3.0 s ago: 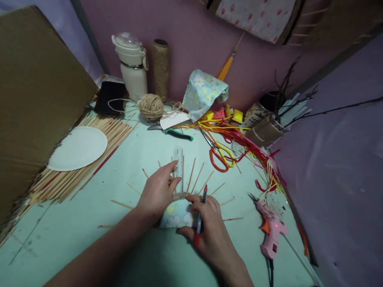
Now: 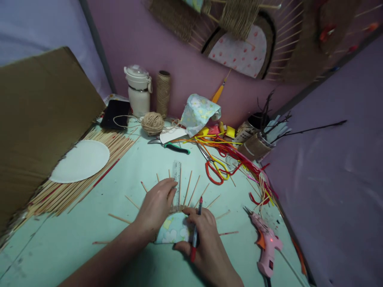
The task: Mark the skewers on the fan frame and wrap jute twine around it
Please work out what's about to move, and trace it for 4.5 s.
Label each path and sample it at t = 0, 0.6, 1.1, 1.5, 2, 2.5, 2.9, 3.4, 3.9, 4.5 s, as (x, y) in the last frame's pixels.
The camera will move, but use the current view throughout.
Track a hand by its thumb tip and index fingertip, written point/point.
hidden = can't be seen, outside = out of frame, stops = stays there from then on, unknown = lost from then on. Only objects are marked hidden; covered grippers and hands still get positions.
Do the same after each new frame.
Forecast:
red marker pen: (196, 230) (196, 228) (197, 227) (197, 227) (248, 238) (207, 204) (204, 203) (204, 201) (203, 198) (202, 198)
right hand: (177, 243)/(185, 221) (176, 244)/(185, 223) (176, 245)/(185, 223) (175, 244)/(184, 222) (233, 222)/(232, 216) (199, 193)/(194, 192) (194, 195)/(194, 202) (193, 192)/(191, 197) stops

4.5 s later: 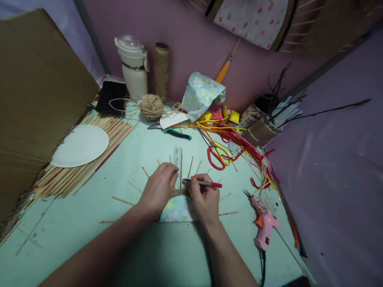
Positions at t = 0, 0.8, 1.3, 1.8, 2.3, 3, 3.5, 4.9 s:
clear plastic ruler: (178, 168) (178, 168) (178, 168) (178, 168) (178, 168) (178, 168) (178, 168) (166, 167)
red marker pen: (203, 183) (202, 183) (202, 182) (202, 183) (202, 183) (202, 182) (204, 183) (190, 199)
left hand: (176, 173)/(179, 172) (176, 173)/(179, 172) (176, 173)/(179, 171) (175, 174)/(179, 171) (175, 173)/(179, 172) (175, 173)/(180, 172) (176, 173)/(179, 172) (164, 172)/(167, 169)
right hand: (194, 178)/(191, 183) (194, 178)/(190, 184) (192, 178)/(190, 184) (193, 178)/(190, 184) (192, 179)/(189, 185) (193, 178)/(190, 184) (194, 178)/(191, 185) (178, 230)/(178, 201)

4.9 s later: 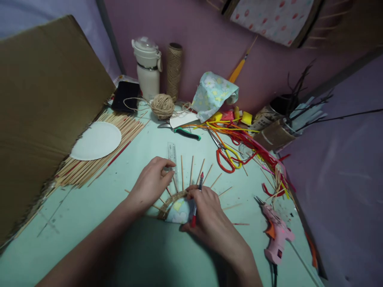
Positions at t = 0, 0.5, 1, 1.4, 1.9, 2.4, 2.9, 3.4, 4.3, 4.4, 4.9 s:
red marker pen: (197, 200) (202, 195) (199, 198) (198, 198) (215, 197) (227, 199) (207, 191) (221, 193) (204, 189) stops
right hand: (184, 230)/(185, 201) (183, 221)/(189, 197) (185, 217)/(186, 193) (186, 215)/(185, 195) (199, 192)/(199, 188) (221, 184)/(209, 182) (199, 183)/(197, 187) (212, 182)/(207, 186) (196, 181)/(193, 188) stops

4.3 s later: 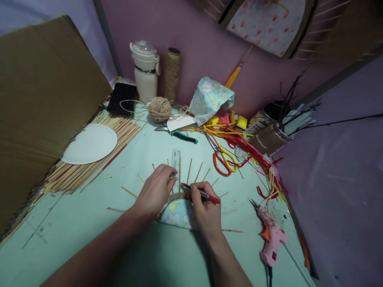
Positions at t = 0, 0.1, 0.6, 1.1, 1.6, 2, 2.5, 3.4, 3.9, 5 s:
clear plastic ruler: (176, 170) (176, 170) (176, 170) (176, 170) (176, 170) (176, 170) (176, 170) (169, 164) (163, 162) (171, 169)
red marker pen: (201, 193) (201, 193) (200, 192) (200, 193) (200, 193) (201, 193) (205, 193) (216, 198) (189, 200) (202, 195)
left hand: (174, 177)/(177, 175) (174, 177)/(176, 175) (174, 177)/(177, 175) (174, 177)/(177, 175) (174, 176)/(177, 175) (174, 177)/(177, 175) (174, 176)/(177, 175) (167, 165)/(167, 163) (161, 165)/(162, 162) (170, 174)/(172, 173)
right hand: (194, 185)/(191, 192) (193, 185)/(190, 192) (193, 185)/(190, 192) (193, 186)/(190, 193) (193, 186)/(190, 193) (193, 186)/(190, 194) (197, 186)/(195, 194) (209, 187)/(204, 192) (171, 216)/(176, 200) (191, 196)/(191, 189)

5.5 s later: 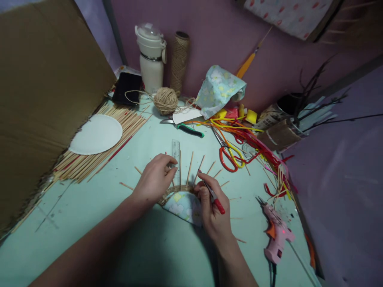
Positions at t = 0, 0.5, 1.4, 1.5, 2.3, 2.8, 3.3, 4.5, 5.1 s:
red marker pen: (211, 192) (211, 193) (203, 186) stops
right hand: (202, 187)/(198, 176) (200, 186)/(194, 179) (196, 181)/(190, 180) stops

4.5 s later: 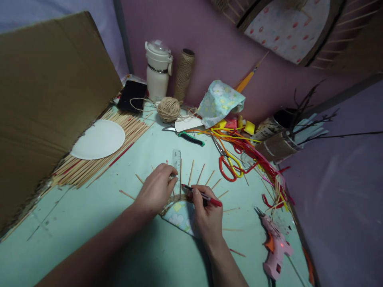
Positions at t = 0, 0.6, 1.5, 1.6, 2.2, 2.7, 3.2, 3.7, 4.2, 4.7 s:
clear plastic ruler: (177, 171) (176, 171) (178, 170) (177, 167) (163, 169) (166, 172) (164, 173) stops
red marker pen: (202, 195) (203, 196) (208, 197) (208, 199) (204, 203) (196, 198) (195, 198) (195, 198) (195, 198) (209, 202)
left hand: (174, 177)/(177, 176) (174, 177)/(177, 176) (176, 173)/(177, 172) (175, 170)/(176, 169) (165, 171)/(165, 167) (168, 181)/(168, 180) (164, 183)/(166, 180) stops
right hand: (196, 190)/(190, 190) (196, 190)/(190, 191) (199, 194)/(195, 184) (197, 197)/(194, 187) (190, 203)/(189, 204) (172, 227)/(182, 204) (173, 223)/(181, 204) (174, 224)/(181, 205) (173, 225)/(180, 203) (195, 200)/(193, 193)

